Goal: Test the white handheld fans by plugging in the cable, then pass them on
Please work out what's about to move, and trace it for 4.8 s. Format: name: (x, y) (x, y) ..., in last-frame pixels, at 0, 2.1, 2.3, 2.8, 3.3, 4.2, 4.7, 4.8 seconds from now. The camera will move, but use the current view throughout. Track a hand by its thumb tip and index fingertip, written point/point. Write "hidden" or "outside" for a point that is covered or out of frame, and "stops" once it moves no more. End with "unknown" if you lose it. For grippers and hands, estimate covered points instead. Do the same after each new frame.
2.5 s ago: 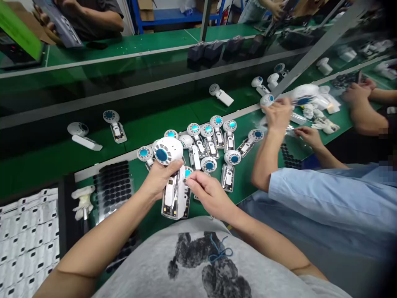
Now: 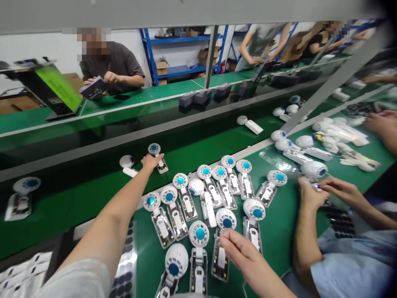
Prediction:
white charging cable: (220, 237) (238, 225) (233, 210) (234, 207) (221, 221) (211, 257) (190, 268) (212, 262)
white handheld fan: (158, 158) hidden (236, 178) stops
white handheld fan: (128, 166) (128, 166) (128, 166) (165, 153) (186, 194) (203, 255) (176, 266) (130, 250)
right hand: (220, 236)/(226, 252) (239, 222)/(241, 232) (233, 207)/(235, 215) (233, 204)/(235, 215) (224, 221)/(223, 231) (210, 259)/(216, 276) (191, 269)/(200, 288) (208, 262)/(216, 277)

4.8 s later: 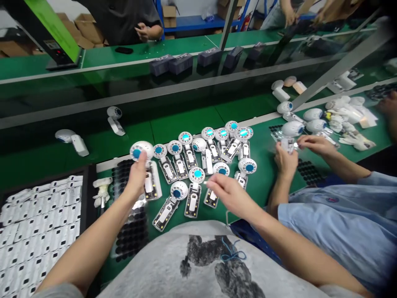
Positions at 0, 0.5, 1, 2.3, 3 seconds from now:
white charging cable: (208, 183) (207, 176) (217, 164) (217, 177) (212, 177)
white handheld fan: (147, 169) (150, 172) (157, 167) stops
white handheld fan: (115, 121) (115, 121) hidden (236, 164) (230, 166)
left hand: (152, 153)/(159, 160) (149, 163)/(139, 162) unknown
right hand: (205, 183)/(210, 192) (207, 175)/(211, 185) (216, 162)/(219, 174) (218, 177)/(219, 187) (210, 180)/(212, 188)

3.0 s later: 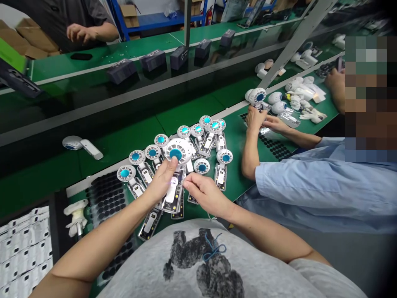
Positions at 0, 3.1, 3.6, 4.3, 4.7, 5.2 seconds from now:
white charging cable: (185, 180) (203, 159) (188, 165) (213, 175) (249, 183) (244, 187)
white handheld fan: (82, 147) (141, 135) (175, 157) (202, 171) (183, 138) (176, 144)
left hand: (179, 159)/(185, 159) (145, 128)/(145, 129) (187, 148)/(186, 148) (218, 163)/(212, 158) (195, 132)/(186, 132) (201, 128)/(191, 117)
right hand: (183, 183)/(186, 191) (203, 158)/(202, 166) (188, 166)/(190, 174) (213, 178)/(217, 187) (253, 180)/(250, 189) unknown

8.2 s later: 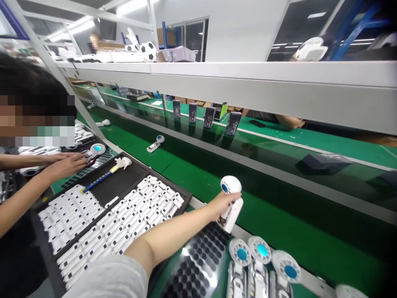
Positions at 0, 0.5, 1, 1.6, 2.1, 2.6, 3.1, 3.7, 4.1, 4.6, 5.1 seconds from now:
white charging cable: hidden hidden outside outside outside outside outside (205, 280) (207, 279) outside hidden
white handheld fan: (231, 203) (243, 259) outside outside outside outside (220, 296) (182, 258) (182, 258) (196, 265) outside

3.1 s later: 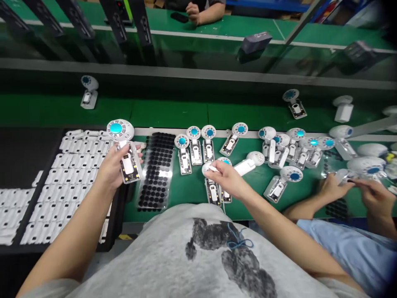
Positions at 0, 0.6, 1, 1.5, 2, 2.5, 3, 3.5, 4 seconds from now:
white charging cable: (212, 168) (168, 173) (169, 172) (192, 166) (275, 241) (241, 242) (229, 216) (220, 212) (221, 219)
white handheld fan: (169, 172) (141, 175) (141, 174) (145, 170) (200, 207) (206, 206) (205, 201) (201, 201) (201, 206)
round black sticker: hidden hidden hidden (187, 171) (245, 251) (218, 254) (209, 224) (204, 219) (203, 221)
right hand: (202, 173)/(207, 177) (167, 176)/(166, 173) (165, 174)/(168, 172) (181, 170)/(184, 173) (246, 240)/(249, 245) (221, 243)/(221, 252) (213, 219)/(210, 224) (208, 213)/(203, 218) (207, 215)/(202, 220)

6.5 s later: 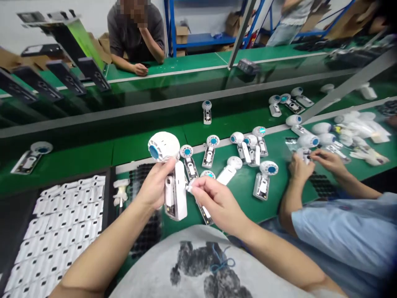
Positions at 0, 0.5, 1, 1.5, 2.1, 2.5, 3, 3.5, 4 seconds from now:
white charging cable: (190, 189) (192, 222) (174, 235) (199, 218) (158, 216) (159, 213) (160, 198) (189, 260) (193, 297)
white handheld fan: (171, 174) (175, 227) (155, 236) (22, 252) (128, 216) (126, 215) (128, 217) (163, 282) outside
round black sticker: hidden hidden hidden hidden hidden hidden (155, 205) (178, 273) outside
left hand: (178, 158)/(183, 164) (189, 202)/(192, 187) (171, 216)/(173, 197) (62, 229)/(63, 220) (133, 204)/(136, 204) (134, 204)/(137, 204) (134, 203)/(136, 203) (167, 229)/(181, 220) (169, 241)/(193, 234)
right hand: (192, 188)/(192, 194) (191, 224)/(195, 234) (172, 235)/(178, 244) (189, 209)/(191, 215) (158, 219)/(156, 217) (157, 219)/(156, 217) (153, 205)/(155, 206) (176, 269)/(171, 275) outside

